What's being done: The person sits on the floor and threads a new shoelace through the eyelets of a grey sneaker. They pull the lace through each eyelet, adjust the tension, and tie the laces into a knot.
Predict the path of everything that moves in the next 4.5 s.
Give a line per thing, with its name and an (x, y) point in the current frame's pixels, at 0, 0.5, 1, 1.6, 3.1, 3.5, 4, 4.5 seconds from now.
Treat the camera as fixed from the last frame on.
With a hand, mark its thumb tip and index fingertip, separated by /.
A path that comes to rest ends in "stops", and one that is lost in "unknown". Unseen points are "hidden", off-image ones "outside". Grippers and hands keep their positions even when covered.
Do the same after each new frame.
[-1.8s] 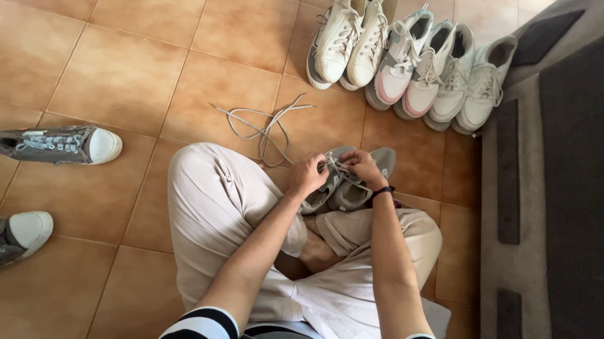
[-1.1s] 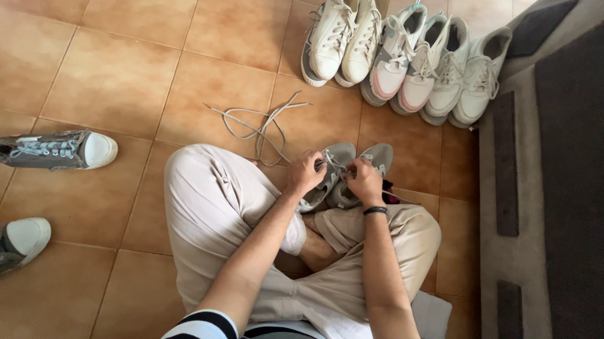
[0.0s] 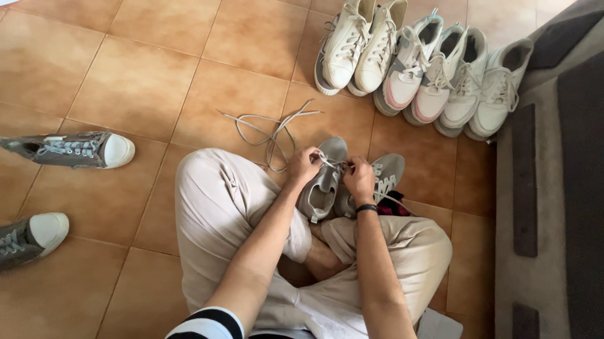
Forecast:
left hand: (323, 159)/(319, 154) (323, 154)/(319, 154) (323, 153)/(318, 153) (323, 164)/(317, 163) (325, 171)/(322, 161) stops
right hand: (346, 166)/(347, 161) (351, 165)/(348, 161) (352, 162)/(350, 157) (349, 161)/(346, 158) (370, 186)/(374, 177) (367, 177)/(365, 170) (351, 172)/(350, 166) (347, 175)/(347, 172)

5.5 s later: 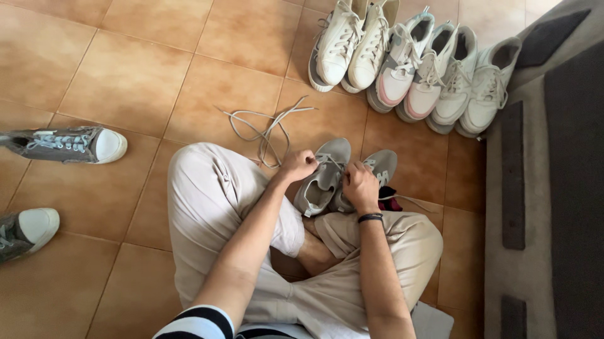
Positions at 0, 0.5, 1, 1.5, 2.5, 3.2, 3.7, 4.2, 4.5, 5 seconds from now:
light grey shoelace: (331, 160) (331, 160) (333, 162) (338, 166) (380, 184) (412, 155) (385, 186) (342, 173) (337, 164) (336, 164)
left hand: (317, 162)/(313, 161) (310, 155)/(310, 161) (313, 160)/(309, 161) (313, 155)/(307, 166) (363, 164)/(362, 167) (405, 152)/(411, 132) (372, 122)/(372, 104) (261, 124)/(251, 102) (327, 165)/(327, 157) (326, 164)/(326, 161)
right hand: (346, 176)/(347, 173) (346, 176)/(348, 174) (350, 177)/(353, 175) (368, 181)/(372, 180) (428, 176)/(430, 169) (411, 162)/(440, 149) (457, 170)/(477, 166) (406, 200)/(417, 190) (350, 170)/(351, 164) (346, 168)/(343, 166)

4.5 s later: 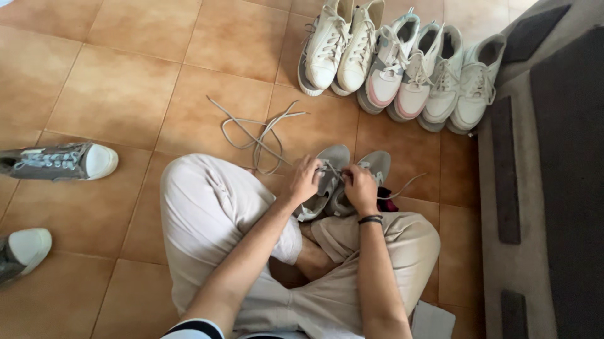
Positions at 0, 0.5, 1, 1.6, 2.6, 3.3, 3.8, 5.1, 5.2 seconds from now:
right hand: (345, 175)/(344, 169) (340, 172)/(337, 171) (343, 172)/(344, 171) (340, 174)/(340, 171) (343, 165)/(344, 161) (340, 168)/(337, 167) (337, 160)/(336, 156) (337, 170)/(337, 163) (338, 170)/(337, 164)

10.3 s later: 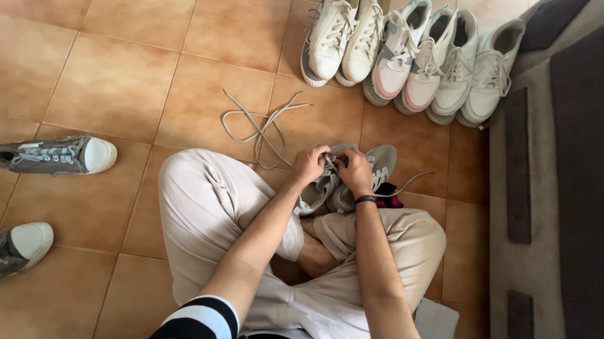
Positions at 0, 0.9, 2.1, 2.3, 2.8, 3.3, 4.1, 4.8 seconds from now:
light grey shoelace: (331, 162) (332, 163) (333, 163) (332, 161) (332, 164) (333, 166) (335, 173) (336, 177)
left hand: (323, 157)/(328, 151) (330, 155)/(325, 154) (326, 153)/(324, 151) (328, 159)/(327, 151) (328, 154)/(324, 152) (321, 146)/(319, 149) (320, 180)/(323, 156) (319, 174)/(319, 159)
right hand: (338, 161)/(340, 156) (345, 155)/(339, 147) (342, 158)/(340, 157) (340, 160)/(340, 156) (337, 160)/(338, 156) (351, 156)/(352, 153) (341, 178)/(345, 174) (353, 200)/(355, 196)

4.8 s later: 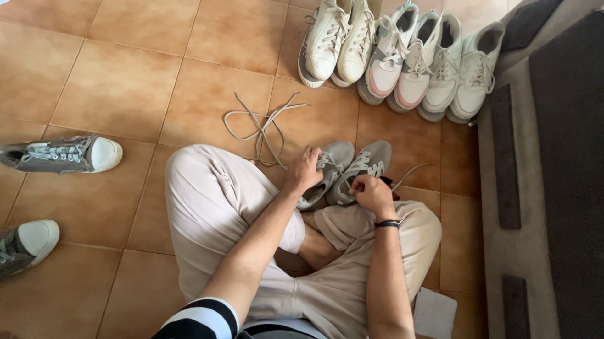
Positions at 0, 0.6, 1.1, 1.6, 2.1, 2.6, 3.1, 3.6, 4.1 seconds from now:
light grey shoelace: (335, 166) (327, 156) (325, 151) (325, 151) (325, 151) (325, 151) (325, 151) (325, 151) (325, 156)
left hand: (319, 169)/(318, 155) (322, 167)/(314, 150) (319, 166)/(315, 149) (320, 167)/(314, 151) (311, 165)/(312, 151) (313, 165)/(310, 146) (306, 161)/(304, 145) (316, 173)/(305, 164) (311, 158)/(306, 159)
right hand: (352, 192)/(354, 189) (342, 163)/(337, 155) (325, 176)/(335, 149) (329, 184)/(338, 148) (331, 184)/(343, 152) (336, 167)/(338, 154) (339, 170)/(340, 153) (338, 172)/(343, 159) (344, 165)/(345, 163)

